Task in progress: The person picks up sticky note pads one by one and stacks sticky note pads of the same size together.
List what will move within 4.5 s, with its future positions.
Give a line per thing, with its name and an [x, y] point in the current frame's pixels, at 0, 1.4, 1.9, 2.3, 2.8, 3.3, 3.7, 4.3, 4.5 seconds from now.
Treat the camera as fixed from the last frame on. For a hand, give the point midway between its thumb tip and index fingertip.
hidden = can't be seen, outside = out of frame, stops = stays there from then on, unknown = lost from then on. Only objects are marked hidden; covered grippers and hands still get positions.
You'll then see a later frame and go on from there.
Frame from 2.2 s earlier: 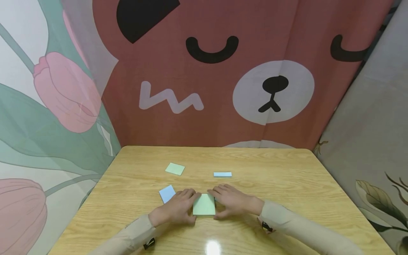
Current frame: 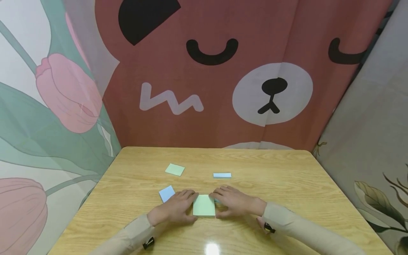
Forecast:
left hand: [199, 206] [209, 200] [213, 199] [213, 198] [217, 198] [221, 195] [227, 197] [231, 201] [231, 202]
right hand: [213, 206] [229, 203] [238, 203] [245, 204] [249, 209] [246, 205] [240, 191] [229, 179] [226, 177]

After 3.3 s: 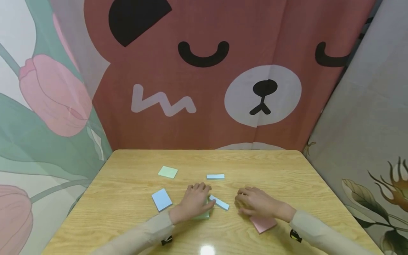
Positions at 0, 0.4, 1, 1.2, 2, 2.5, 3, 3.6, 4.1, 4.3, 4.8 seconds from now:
left hand: [214, 196] [221, 199] [225, 203] [224, 203] [226, 202] [225, 204] stops
right hand: [239, 206] [233, 192] [223, 180] [220, 178] stops

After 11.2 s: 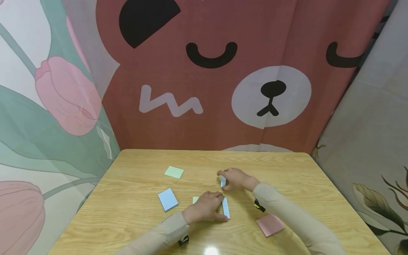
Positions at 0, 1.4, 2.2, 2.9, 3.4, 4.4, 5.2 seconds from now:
narrow blue sticky note pad: [223, 181] [225, 183] [230, 186] [232, 192] [234, 195] [235, 206] [233, 206]
right hand: [221, 183] [223, 188] [229, 191] [231, 197] [233, 200] [234, 213] [231, 214]

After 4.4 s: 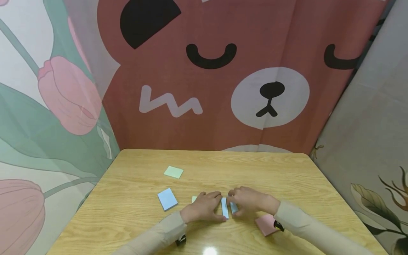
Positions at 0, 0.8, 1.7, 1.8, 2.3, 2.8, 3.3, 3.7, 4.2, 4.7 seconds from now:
narrow blue sticky note pad: [234, 205] [232, 205] [227, 207] stops
right hand: [233, 212] [230, 213] [225, 214] [225, 214] [225, 213] [225, 212] [227, 209] stops

